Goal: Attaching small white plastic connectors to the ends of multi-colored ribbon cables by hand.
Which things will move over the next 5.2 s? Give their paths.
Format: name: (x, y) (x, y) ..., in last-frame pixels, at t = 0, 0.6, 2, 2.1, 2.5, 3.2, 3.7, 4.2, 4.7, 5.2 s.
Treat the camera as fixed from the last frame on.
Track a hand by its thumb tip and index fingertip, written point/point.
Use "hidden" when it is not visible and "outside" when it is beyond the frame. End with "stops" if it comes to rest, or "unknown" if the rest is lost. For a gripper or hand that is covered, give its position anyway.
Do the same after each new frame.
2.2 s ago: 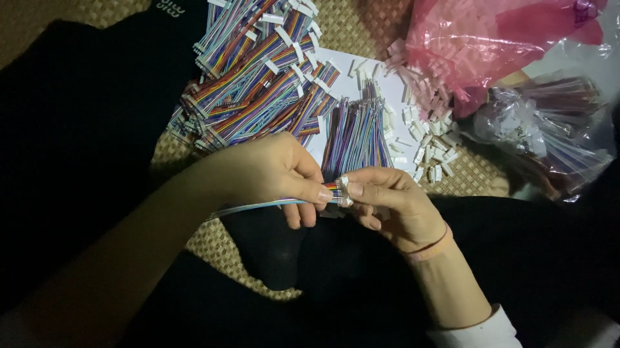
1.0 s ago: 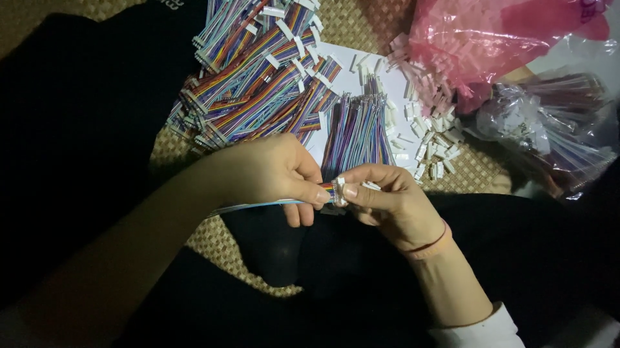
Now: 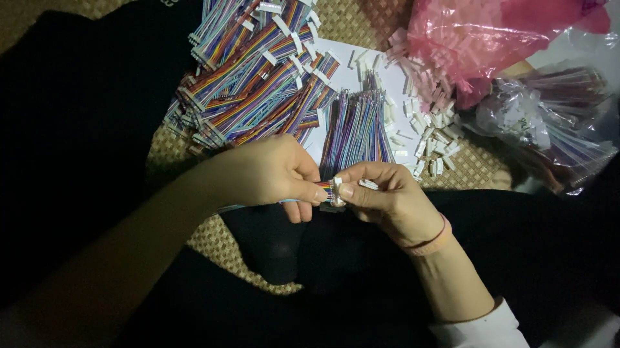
rainbow ribbon cable: (279, 199) (274, 195) (274, 179) (274, 179) (265, 168) hidden hidden hidden hidden hidden
small white plastic connector: (338, 190) (332, 187) (340, 173) (341, 173) (338, 169) hidden hidden hidden hidden hidden
rainbow ribbon cable: hidden hidden hidden hidden hidden hidden (327, 147) (331, 145) (379, 127) (369, 95)
left hand: (318, 201)/(309, 212) (318, 196)/(311, 206) (330, 176)/(311, 191) (329, 177)/(314, 196) (314, 158)/(306, 169) (329, 176)/(316, 171) (321, 168)/(319, 165) (332, 150)/(319, 163) (353, 159)/(369, 154) (350, 155)/(339, 180)
right hand: (346, 191)/(340, 188) (331, 191)/(332, 184) (341, 175)/(342, 172) (340, 176)/(342, 173) (342, 176)/(338, 171) (412, 119)/(397, 121) (353, 153)/(352, 172) (348, 169)/(341, 197) (374, 163)/(360, 188) (355, 172)/(348, 185)

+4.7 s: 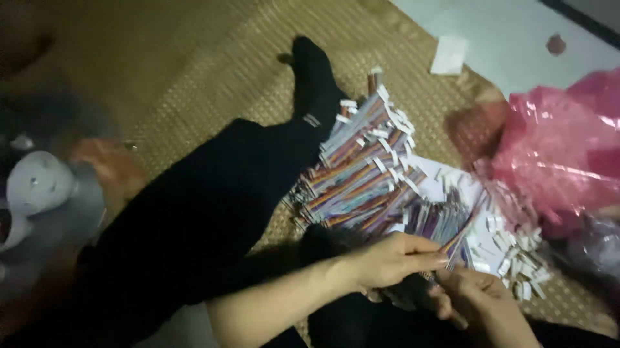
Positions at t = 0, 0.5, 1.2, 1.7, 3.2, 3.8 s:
rainbow ribbon cable: (459, 238) (453, 211) (422, 221) (394, 273) (396, 295) (404, 281)
left hand: (436, 262)/(449, 261) (434, 258)/(423, 278) (433, 232)/(440, 236) (431, 241)/(437, 247) (447, 276)/(438, 289) (445, 268)/(443, 276)
right hand: (452, 270)/(436, 292) (435, 274)/(427, 286) (414, 280)/(420, 303) (437, 267)/(419, 264) (453, 254)/(450, 276) (482, 248)/(441, 252)

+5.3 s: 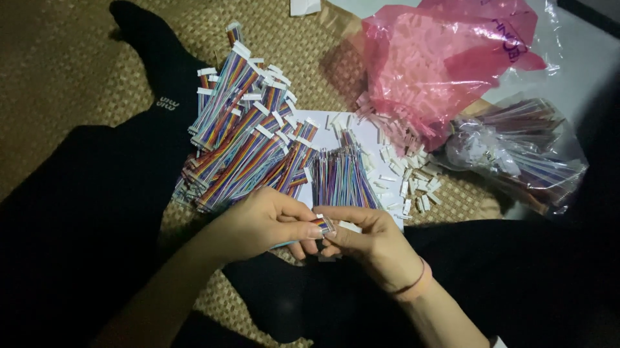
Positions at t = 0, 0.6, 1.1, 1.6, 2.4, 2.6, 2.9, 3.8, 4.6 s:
rainbow ribbon cable: (276, 246) (266, 252) (267, 252) (265, 253) (264, 253) (263, 255) (265, 248) (262, 248) (263, 242)
small white plastic connector: (325, 222) (329, 230) (329, 231) (326, 231) (323, 236) (325, 237) (321, 228) (316, 233) (322, 224)
left hand: (314, 234)/(319, 243) (307, 245)/(309, 253) (309, 246)/(309, 255) (306, 245)/(304, 255) (306, 250)/(299, 258) (307, 248)/(302, 255) (308, 240)/(305, 251) (305, 240)/(291, 259) (308, 237)/(295, 247)
right hand: (332, 233)/(316, 218) (337, 234)/(323, 224) (337, 234)/(323, 228) (334, 235)/(320, 226) (330, 238)/(322, 230) (332, 238)/(324, 231) (326, 233)/(320, 230) (319, 237)/(312, 237) (326, 229)/(321, 224)

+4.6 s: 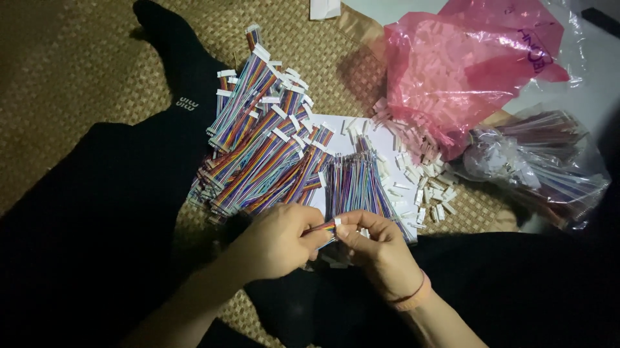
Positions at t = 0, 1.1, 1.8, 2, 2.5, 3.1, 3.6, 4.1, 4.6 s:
rainbow ribbon cable: (279, 242) (285, 218) hidden hidden hidden hidden hidden hidden hidden
rainbow ribbon cable: hidden hidden hidden (337, 204) (333, 195) (343, 167) (339, 172) (316, 185) (303, 198)
left hand: (324, 239)/(311, 248) (330, 236)/(321, 232) (303, 187)/(295, 179) (345, 233)/(327, 230) (339, 219)/(328, 227) (335, 215)/(339, 237) (334, 219)/(334, 241) (320, 200)/(326, 212) (275, 153)/(293, 162)
right hand: (342, 232)/(337, 227) (354, 221)/(346, 217) (419, 179)/(406, 173) (417, 176)/(403, 173) (339, 237)/(338, 263) (349, 228)/(342, 232) (340, 236)/(342, 242) (334, 251)/(331, 254) (331, 263)/(323, 259)

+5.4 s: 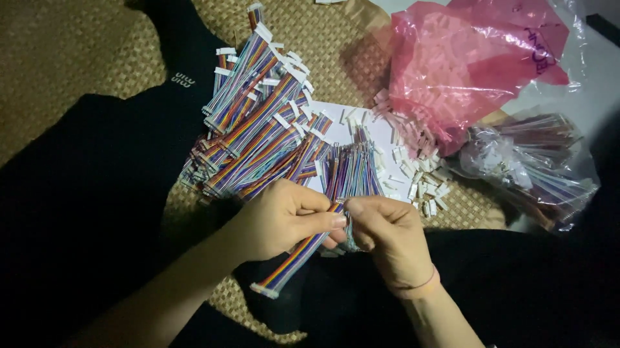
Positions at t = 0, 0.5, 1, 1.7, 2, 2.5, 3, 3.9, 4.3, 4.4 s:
rainbow ribbon cable: (301, 248) (300, 243) (303, 262) (301, 261) (297, 265) (287, 230) (293, 241) (294, 246) (277, 244) (277, 244)
left hand: (336, 224)/(334, 239) (333, 216)/(331, 228) (342, 233)/(335, 247) (339, 233)/(331, 249) (338, 234)/(340, 247) (330, 209)/(337, 217) (331, 238)/(330, 255) (321, 246)/(327, 257) (312, 245)/(313, 254) (313, 246)/(313, 254)
right hand: (358, 208)/(345, 212) (357, 206)/(348, 207) (356, 205)/(350, 229) (358, 203)/(362, 230) (350, 215)/(339, 219) (361, 215)/(342, 183) (351, 227)/(339, 204) (347, 233)/(336, 222) stops

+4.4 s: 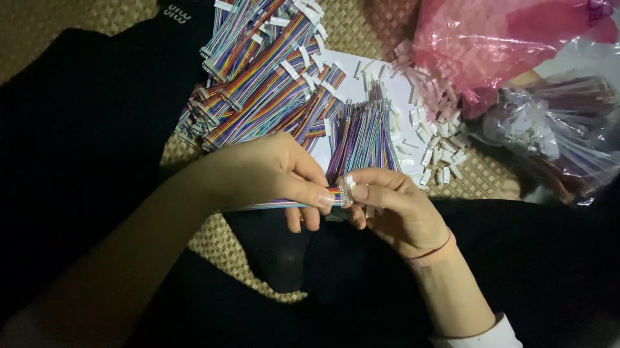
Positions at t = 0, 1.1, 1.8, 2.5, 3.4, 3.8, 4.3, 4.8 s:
small white plastic connector: (350, 186) (343, 192) (343, 198) (339, 201) (337, 197) (339, 191) stops
left hand: (326, 206)/(324, 215) (323, 206)/(318, 218) (320, 208)/(315, 221) (321, 211)/(310, 223) (315, 200)/(317, 209) (330, 194)/(322, 206) (312, 177)/(307, 196) (320, 194)/(315, 209)
right hand: (363, 194)/(348, 182) (354, 195)/(343, 189) (354, 201)/(344, 196) (347, 200)/(341, 198) (332, 201)/(332, 191) (338, 194)/(339, 187) (344, 190)/(343, 185) (340, 199)/(340, 192)

